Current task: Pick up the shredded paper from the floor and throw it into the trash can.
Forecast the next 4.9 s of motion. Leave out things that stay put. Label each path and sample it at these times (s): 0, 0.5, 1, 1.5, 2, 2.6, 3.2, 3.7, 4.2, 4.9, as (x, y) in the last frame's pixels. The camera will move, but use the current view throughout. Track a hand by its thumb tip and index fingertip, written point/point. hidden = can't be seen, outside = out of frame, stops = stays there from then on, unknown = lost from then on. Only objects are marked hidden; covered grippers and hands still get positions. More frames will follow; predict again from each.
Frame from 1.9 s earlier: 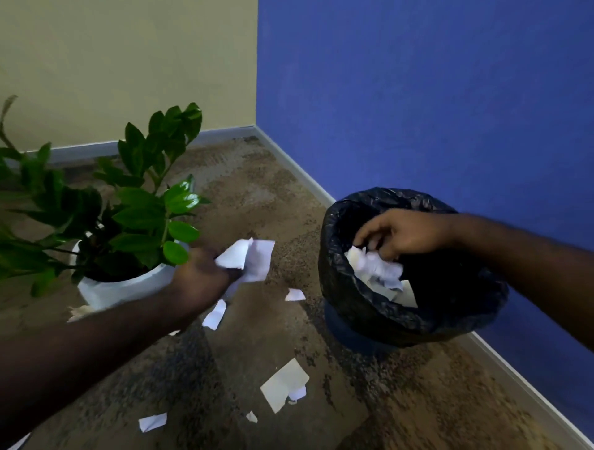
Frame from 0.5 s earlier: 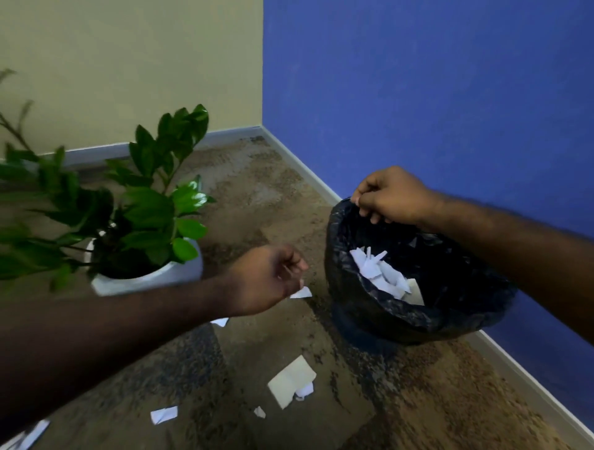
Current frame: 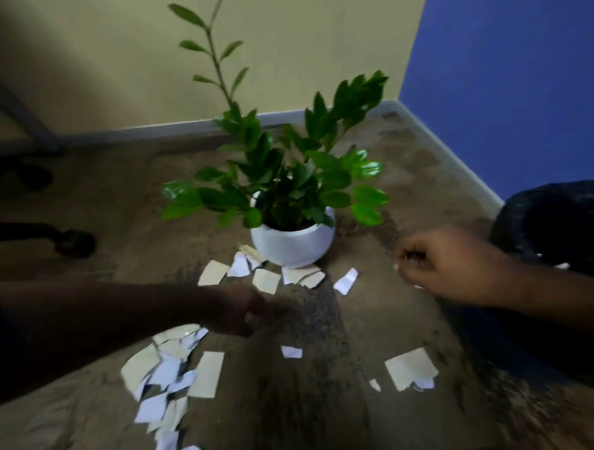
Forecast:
bunch of cream and white paper scraps: (241, 269) (241, 269) (262, 276) (254, 283) (258, 288) (261, 288) (251, 288) (264, 303) (260, 307) (271, 362)
bunch of cream and white paper scraps: (303, 276) (303, 276) (292, 273) (299, 281) (297, 293) (297, 297) (304, 315) (292, 318) (316, 332) (375, 298)
left hand: (248, 331)/(260, 323) (199, 310)/(203, 265) (268, 285)/(260, 249) (267, 295)/(255, 266) (268, 295)/(265, 258) (275, 294)/(275, 269) (250, 312)/(255, 259) (273, 313)/(276, 291) (266, 306)/(277, 294) (287, 359)/(289, 344)
right hand: (397, 263)/(402, 269) (305, 314)/(312, 316) (290, 310)/(289, 273) (296, 322)/(290, 286) (287, 320)/(294, 274) (285, 322)/(294, 280) (323, 308)/(331, 269) (291, 331)/(295, 294) (314, 338)/(317, 330) (371, 305)/(376, 299)

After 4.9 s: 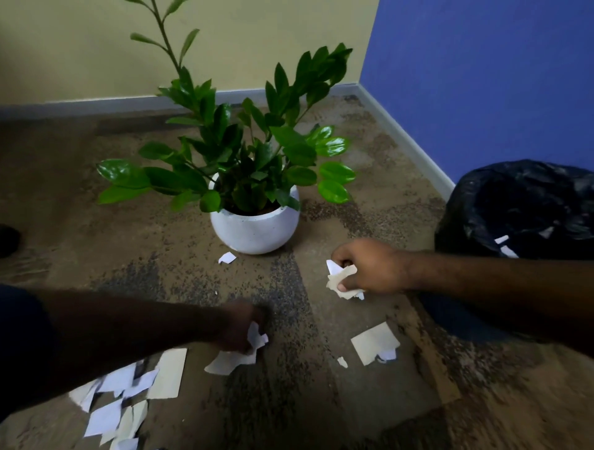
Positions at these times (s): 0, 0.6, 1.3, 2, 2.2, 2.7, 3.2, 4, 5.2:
bunch of cream and white paper scraps: (239, 352) (289, 314) (490, 194) (525, 249) (525, 249) hidden hidden hidden hidden
bunch of cream and white paper scraps: (343, 279) (534, 167) (499, 245) hidden hidden hidden hidden hidden hidden
small folded white paper scrap: (263, 340) (308, 295) (490, 156) hidden hidden hidden hidden hidden hidden
bunch of cream paper scraps: (124, 311) (124, 311) (124, 311) (124, 311) (124, 311) (124, 311) (129, 322) (215, 298) (253, 287)
large cream paper piece: (374, 342) (374, 342) (374, 342) (374, 342) (374, 342) (374, 342) (374, 342) (368, 347) (369, 272)
left hand: (256, 347)/(258, 332) (308, 308)/(293, 297) (495, 188)/(483, 170) (523, 207)/(522, 205) (441, 256)/(437, 246) (198, 339)/(205, 307) (149, 369)/(128, 310) (208, 293)/(219, 287) (241, 290)/(243, 290)
right hand: (338, 286)/(343, 279) (528, 163)/(547, 172) (539, 213)/(551, 225) (525, 164)/(522, 172) (480, 168)/(478, 181) (337, 277)/(341, 286) (294, 302)/(298, 304) (382, 352)/(353, 311) (376, 283)/(381, 264)

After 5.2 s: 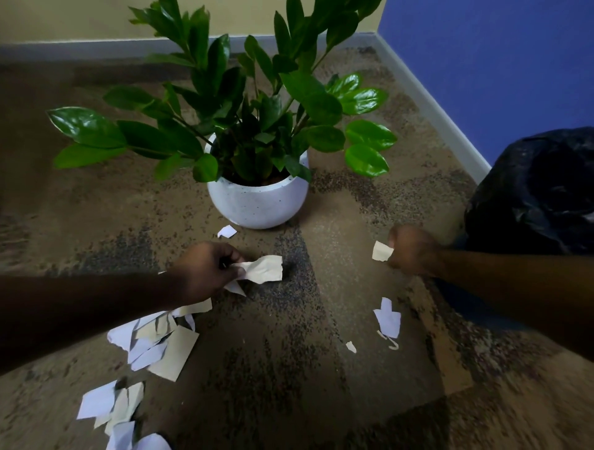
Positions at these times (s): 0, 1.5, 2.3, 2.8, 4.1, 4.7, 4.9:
bunch of cream paper scraps: (257, 271) (268, 275) (271, 278) (288, 269) (586, 241) hidden hidden
large cream paper piece: (382, 251) (384, 365) (395, 320) (530, 159) outside hidden hidden
angular white paper scrap: hidden hidden (376, 288) (483, 116) hidden hidden hidden
torn white paper scrap: (388, 319) (383, 342) (380, 294) (470, 162) hidden hidden hidden
small stack of cream and white scraps: (193, 307) (193, 307) (193, 307) (193, 307) (193, 307) (193, 307) (191, 292)
left hand: (242, 270)/(244, 269) (252, 273)/(256, 272) (256, 275)/(260, 276) (276, 272)/(274, 270) outside (292, 281)/(298, 282) (192, 294)/(199, 267)
right hand: (390, 264)/(395, 243) (384, 361)/(377, 343) (385, 312)/(385, 306) (483, 149)/(493, 139) outside (435, 184)/(429, 191) (315, 252)/(316, 252)

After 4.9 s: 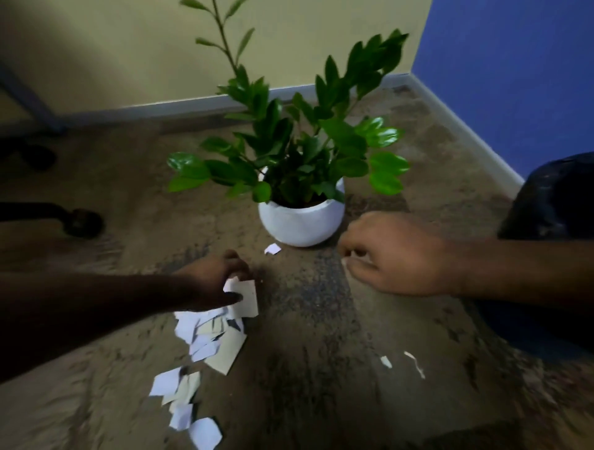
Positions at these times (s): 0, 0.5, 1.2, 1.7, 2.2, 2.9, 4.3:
handful of white and cream paper pieces: (202, 323) (214, 312) (185, 280) (180, 286) (196, 289) (275, 288) outside
small stack of cream and white scraps: (241, 298) (244, 301) (239, 286) (218, 307) (254, 323) (349, 267) hidden
tiny white paper scrap: (272, 249) (272, 249) hidden hidden (266, 314) hidden hidden
left hand: (243, 297)/(249, 275) (218, 326)/(227, 290) (188, 282)/(197, 281) (185, 286)/(192, 283) (201, 290)/(205, 284) (284, 288)/(282, 284) outside
right hand: (345, 257)/(347, 259) (321, 294)/(328, 297) (251, 291)/(253, 245) (224, 314)/(210, 293) (260, 317)/(258, 313) (358, 268)/(355, 261) outside

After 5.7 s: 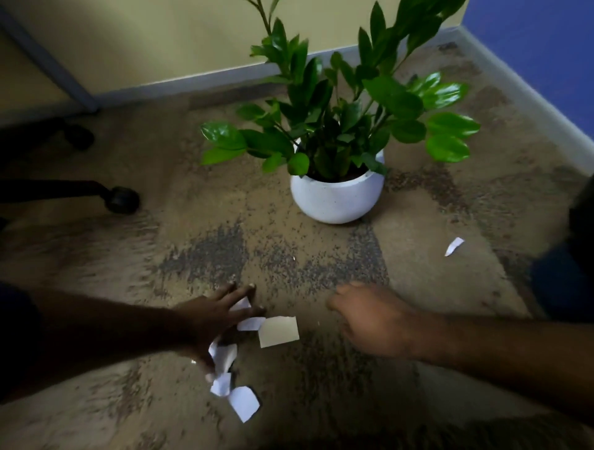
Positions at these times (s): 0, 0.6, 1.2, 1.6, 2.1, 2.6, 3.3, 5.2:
bunch of mostly white paper scraps: (223, 358) (220, 361) (217, 321) (247, 309) (269, 370) (286, 336) (433, 246) outside
rectangular cream paper piece: (278, 331) (263, 342) (246, 389) (306, 298) (401, 273) (476, 227) outside outside
rounded white paper piece: (244, 403) (244, 403) (260, 397) (294, 353) (297, 353) (308, 329) (495, 223) hidden
left hand: (217, 378)/(267, 306) (207, 345)/(216, 339) (217, 310)/(225, 310) (251, 306)/(258, 290) (290, 357)/(322, 338) (305, 331)/(306, 339) (501, 242)/(491, 228) unknown
right hand: (340, 319)/(330, 308) (245, 364)/(249, 310) (256, 396)/(243, 383) (307, 300)/(293, 294) (393, 259)/(399, 259) (474, 209)/(480, 210) outside unknown

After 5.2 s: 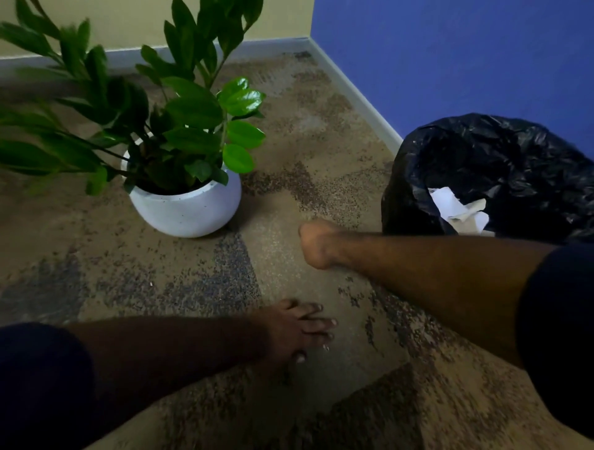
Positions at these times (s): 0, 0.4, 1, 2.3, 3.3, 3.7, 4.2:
narrow white paper sliver: hidden (324, 247) (308, 251) (382, 130) hidden hidden hidden
tiny cream paper bits: hidden hidden (287, 341) (283, 255) (532, 127) hidden hidden

